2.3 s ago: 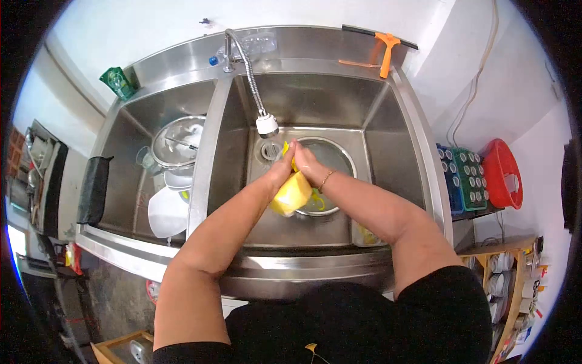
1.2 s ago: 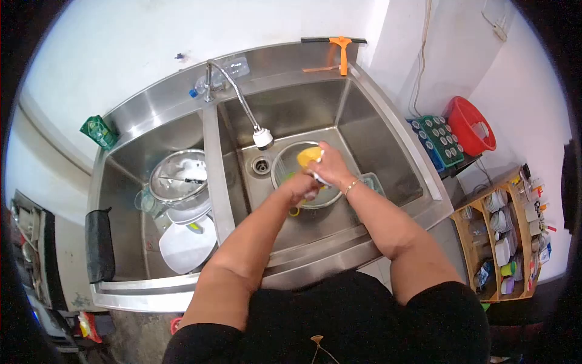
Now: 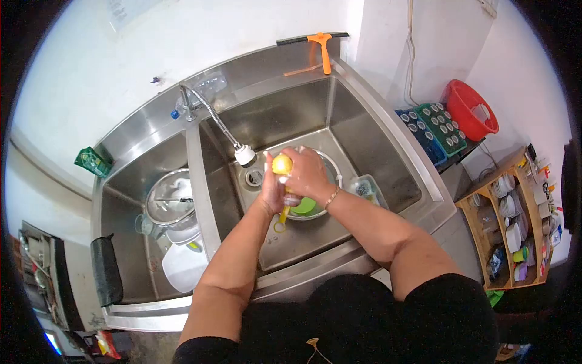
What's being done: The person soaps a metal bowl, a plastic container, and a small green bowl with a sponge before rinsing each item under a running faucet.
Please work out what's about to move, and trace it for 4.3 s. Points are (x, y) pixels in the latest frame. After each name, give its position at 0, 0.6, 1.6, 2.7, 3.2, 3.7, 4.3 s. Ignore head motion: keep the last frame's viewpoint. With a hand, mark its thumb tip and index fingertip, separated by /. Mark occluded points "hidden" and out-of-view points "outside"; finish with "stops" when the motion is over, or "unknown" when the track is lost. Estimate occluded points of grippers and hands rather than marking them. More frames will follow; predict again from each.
yellow sponge cloth: (282, 165) (286, 163) (270, 182) (341, 125) (334, 128) (328, 130) (327, 135)
yellow plastic spatula: (286, 209) (286, 212) (190, 155) (182, 209) stops
small green bowl: (304, 206) hidden hidden (313, 171) (309, 186) (307, 185) (305, 192)
left hand: (268, 151)/(303, 166) (263, 152)/(299, 171) (172, 130)/(179, 126) (307, 166)/(302, 156) (317, 198)/(314, 198) (307, 186)/(299, 168) (298, 185)/(298, 183)
right hand: (284, 168)/(287, 153) (283, 167)/(288, 151) (256, 187)/(260, 174) (326, 120)/(332, 116) (321, 126)/(328, 118) (315, 131)/(323, 121) (315, 141)/(332, 124)

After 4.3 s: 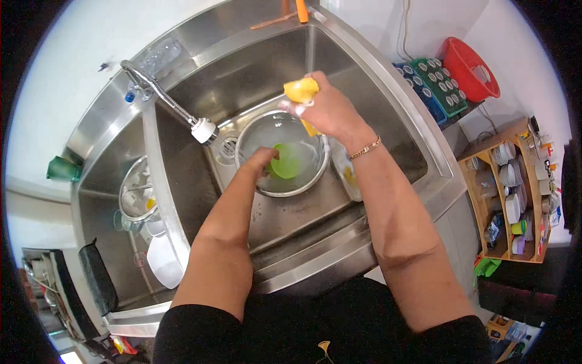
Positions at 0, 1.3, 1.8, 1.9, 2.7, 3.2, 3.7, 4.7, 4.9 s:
yellow sponge cloth: (303, 95) (305, 148) (302, 147) (293, 133) (297, 111) (299, 97) (285, 97) (351, 159) (339, 124)
small green bowl: (286, 161) (288, 141) (289, 140) (294, 120) (276, 131) (295, 131) (283, 125) (281, 137) (283, 136)
left hand: (277, 155)/(278, 152) (287, 109)/(291, 111) (293, 109)/(293, 110) (286, 107)/(291, 105) (269, 108)/(282, 116) (278, 100)/(285, 113) (280, 97)/(291, 98) (265, 116)/(278, 119) (269, 115)/(283, 115)
right hand: (286, 104)/(309, 79) (289, 125)/(290, 125) (296, 131)/(293, 130) (288, 114)/(283, 114) (277, 151)/(272, 140) (291, 104)/(303, 98) (278, 101)/(291, 91) (350, 162)/(352, 157) (326, 116)/(334, 121)

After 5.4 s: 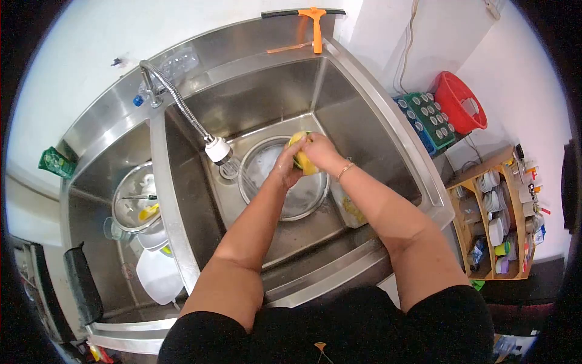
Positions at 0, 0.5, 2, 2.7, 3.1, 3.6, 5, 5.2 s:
yellow sponge cloth: (304, 155) hidden hidden hidden (318, 165) (301, 129) (326, 130) (322, 129)
small green bowl: (296, 151) (299, 144) (293, 145) (295, 154) (296, 161) (299, 161) (303, 144) (306, 139)
left hand: (298, 132)/(312, 137) (283, 124)/(304, 130) (283, 121)/(295, 126) (286, 135)/(297, 141) (288, 133)/(301, 140) (295, 136)/(305, 139) (287, 117)/(296, 115) (296, 117)/(298, 117)
right hand: (303, 142)/(304, 143) (295, 148)/(296, 145) (289, 165)/(287, 150) (279, 177)/(283, 157) (297, 169)/(291, 163) (293, 131)/(296, 130) (311, 118)/(304, 120) (309, 113)/(308, 119)

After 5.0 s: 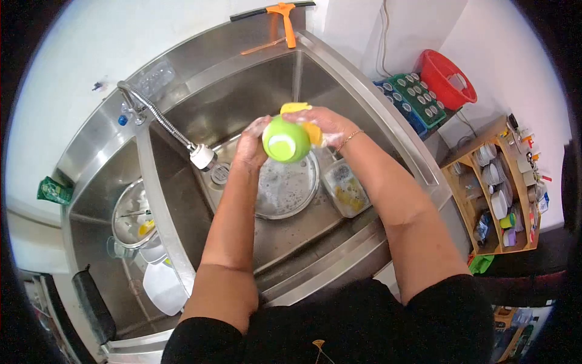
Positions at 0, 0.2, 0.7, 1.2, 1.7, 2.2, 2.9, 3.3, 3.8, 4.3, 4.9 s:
yellow sponge cloth: (305, 123) (303, 122) (282, 138) hidden hidden hidden (258, 190) (285, 181) (237, 144) (243, 147) (251, 166)
small green bowl: (286, 140) (289, 135) (268, 143) (278, 146) (276, 154) (264, 162) (230, 177) (243, 175) (228, 168) (255, 160) (113, 183)
left hand: (265, 116)/(274, 112) (275, 114)/(278, 114) (264, 121)/(282, 118) (282, 126)/(287, 127) (279, 130)/(285, 129) (270, 133)/(277, 136) (218, 161)/(235, 159) (229, 160)/(242, 155) (229, 160)/(233, 154) (268, 168)/(264, 157) (115, 192)/(104, 195)
right hand: (287, 113)/(282, 116) (287, 109)/(287, 114) (273, 134)/(281, 131) (287, 145)/(289, 139) (276, 144)/(277, 141) (265, 152)/(264, 148) (245, 181)/(232, 182) (254, 170)/(244, 171) (231, 155)/(237, 147) (244, 141)/(240, 144) (246, 144)/(243, 159)

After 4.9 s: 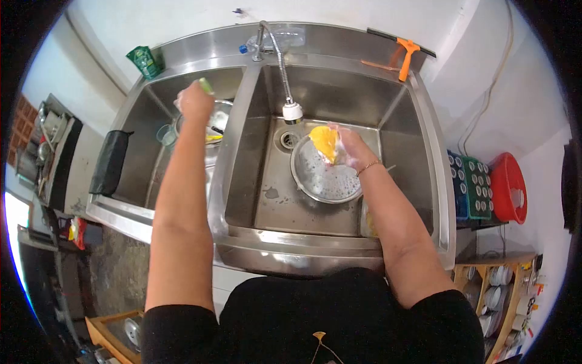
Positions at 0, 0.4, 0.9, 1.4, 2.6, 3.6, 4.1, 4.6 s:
yellow sponge cloth: (324, 142) (383, 145) (360, 176) (358, 152) (360, 151) (333, 176) (321, 186) (328, 169)
small green bowl: (205, 87) (214, 130) stops
large metal bowl: (328, 167) (328, 167) (330, 168) (337, 174) (331, 160) (327, 165) (330, 169) (327, 170)
left hand: (211, 90)/(201, 86) (305, 142)/(300, 141) (300, 158)/(300, 160) (317, 178)/(319, 183) (299, 141)/(298, 144) (290, 155)/(287, 147) (295, 147)/(292, 150) (296, 148)/(293, 149)
right hand: (330, 125)/(321, 133) (380, 135)/(382, 136) (358, 159)/(359, 163) (351, 134)/(358, 136) (356, 135)/(367, 140) (314, 184)/(316, 185) (325, 191)/(325, 190) (331, 175)/(333, 176)

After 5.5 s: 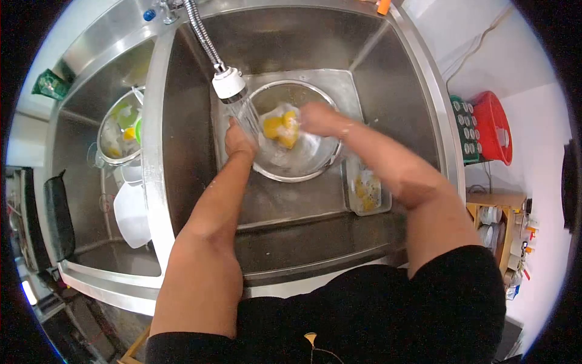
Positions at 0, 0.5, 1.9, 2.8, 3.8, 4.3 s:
yellow sponge cloth: (281, 128) (281, 128) (281, 128) (277, 125) (295, 132) (289, 136)
grey steel scourer: (366, 175) hidden (369, 167) hidden (299, 116) (298, 119)
left hand: (238, 119)/(239, 123) (235, 116)/(243, 124) (251, 124)/(242, 120) (254, 123)/(244, 119) (254, 123)/(248, 120) (249, 124)/(246, 123)
right hand: (302, 130)/(307, 124) (358, 185)/(355, 169) (368, 175)/(377, 171) (283, 128)/(280, 114) (299, 137)/(300, 133) (293, 137)/(292, 134)

